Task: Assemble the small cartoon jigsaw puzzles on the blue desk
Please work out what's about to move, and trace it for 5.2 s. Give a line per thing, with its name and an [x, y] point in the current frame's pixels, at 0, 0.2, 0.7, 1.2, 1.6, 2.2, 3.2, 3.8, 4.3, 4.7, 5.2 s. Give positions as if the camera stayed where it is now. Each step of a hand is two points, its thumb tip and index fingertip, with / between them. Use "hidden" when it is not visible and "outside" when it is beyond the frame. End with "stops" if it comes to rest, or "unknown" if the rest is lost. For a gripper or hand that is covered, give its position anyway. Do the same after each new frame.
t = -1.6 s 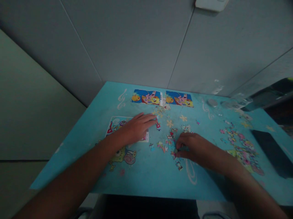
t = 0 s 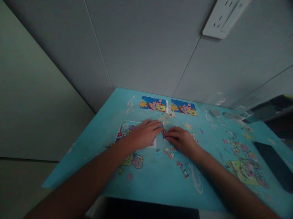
red and white puzzle piece: [176, 142] [176, 142] [176, 142] [176, 142] [176, 142] [176, 142] [176, 142] [175, 142] [175, 141] [186, 129] [187, 129]
right hand: [167, 138]/[162, 136] [167, 138]/[162, 135] [168, 143]/[164, 142] [167, 142]/[164, 141] [170, 143]/[163, 141] [166, 146]/[160, 140] [185, 131]/[180, 129] [180, 141]/[175, 141] [176, 143]/[174, 142] [188, 131]/[185, 131] [190, 130]/[186, 128]

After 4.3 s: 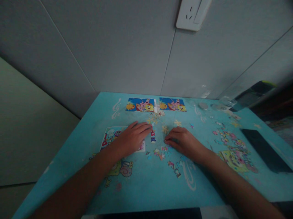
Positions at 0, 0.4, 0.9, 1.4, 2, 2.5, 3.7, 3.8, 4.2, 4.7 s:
red and white puzzle piece: [166, 141] [176, 126] stops
light blue corner puzzle piece: hidden hidden hidden hidden [182, 149] [182, 149] [184, 157] [181, 161] [182, 163] [175, 141]
left hand: [141, 137]/[154, 130] [141, 137]/[153, 131] [144, 136]/[153, 133] [145, 135]/[154, 130] [145, 140]/[157, 137] [149, 150]/[162, 147] [156, 157]/[167, 155] [157, 158]/[168, 156] [157, 147]/[162, 143] [152, 134]/[155, 127]
right hand: [167, 142]/[165, 141] [178, 129]/[176, 129] [180, 127]/[176, 126] [184, 123]/[181, 122] [202, 124]/[198, 122] [198, 132]/[193, 131] [188, 159]/[184, 157] [186, 167]/[182, 163] [185, 168]/[184, 167] [179, 144]/[175, 144]

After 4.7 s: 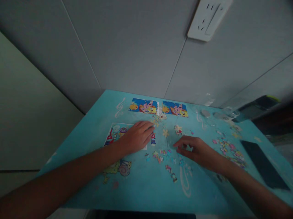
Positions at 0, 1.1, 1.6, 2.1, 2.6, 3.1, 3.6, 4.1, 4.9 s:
light blue corner puzzle piece: [174, 146] [158, 124] [156, 125] stops
right hand: [178, 150]/[174, 149] [159, 123]/[161, 129] [159, 125]/[158, 124] [159, 126]/[158, 123] [160, 126]/[156, 125] [160, 127]/[157, 127] [169, 124]/[164, 121] [190, 130]/[185, 127] [186, 133]/[181, 129]

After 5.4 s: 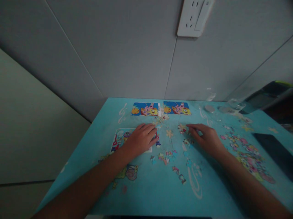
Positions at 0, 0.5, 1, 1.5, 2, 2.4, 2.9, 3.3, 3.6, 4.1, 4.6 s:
right hand: [191, 130]/[186, 126] [191, 129]/[187, 126] [208, 122]/[203, 118] [201, 129]/[198, 126] [198, 132]/[194, 131] [199, 135]/[198, 136] [187, 141]/[186, 142] [190, 133]/[189, 134] [192, 132]/[191, 134] [198, 128]/[197, 132] [201, 129]/[200, 131]

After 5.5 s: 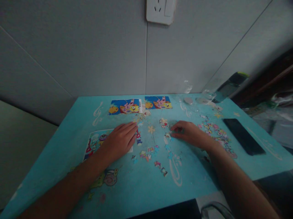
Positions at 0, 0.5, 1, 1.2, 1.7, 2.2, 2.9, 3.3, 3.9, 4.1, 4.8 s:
light blue edge puzzle piece: hidden hidden hidden hidden [167, 136] [167, 136] [167, 136] [168, 135] [167, 135] [159, 128] [149, 122]
right hand: [173, 134]/[172, 131] [177, 132]/[174, 132] [176, 131]/[171, 131] [176, 131]/[171, 131] [178, 127]/[172, 127] [175, 129]/[171, 128] [174, 130]/[170, 129] [169, 137]/[166, 134] [169, 136]/[166, 135] [161, 131]/[159, 130] [152, 124]/[150, 121]

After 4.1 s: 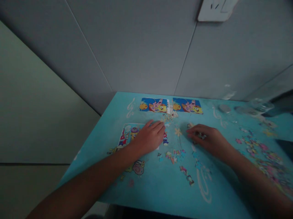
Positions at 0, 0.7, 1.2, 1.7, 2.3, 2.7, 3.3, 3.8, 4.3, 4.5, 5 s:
light blue edge puzzle piece: [188, 133] [176, 124] [171, 124] [171, 124] [170, 124] [171, 122] [172, 124] [181, 124] hidden hidden hidden
left hand: [164, 136]/[167, 129] [164, 135]/[166, 129] [164, 135]/[166, 130] [164, 134]/[167, 129] [164, 134]/[166, 129] [164, 135]/[166, 128] [164, 134]/[166, 128] [161, 132]/[167, 128] [157, 133]/[167, 128] stops
right hand: [190, 135]/[187, 134] [178, 126]/[176, 123] [174, 124]/[172, 124] [174, 123]/[172, 125] [173, 123]/[172, 126] [174, 124]/[171, 125] [173, 125]/[172, 124] [182, 124]/[182, 124] [202, 127]/[199, 126] [206, 125]/[203, 124] [208, 126]/[203, 125]

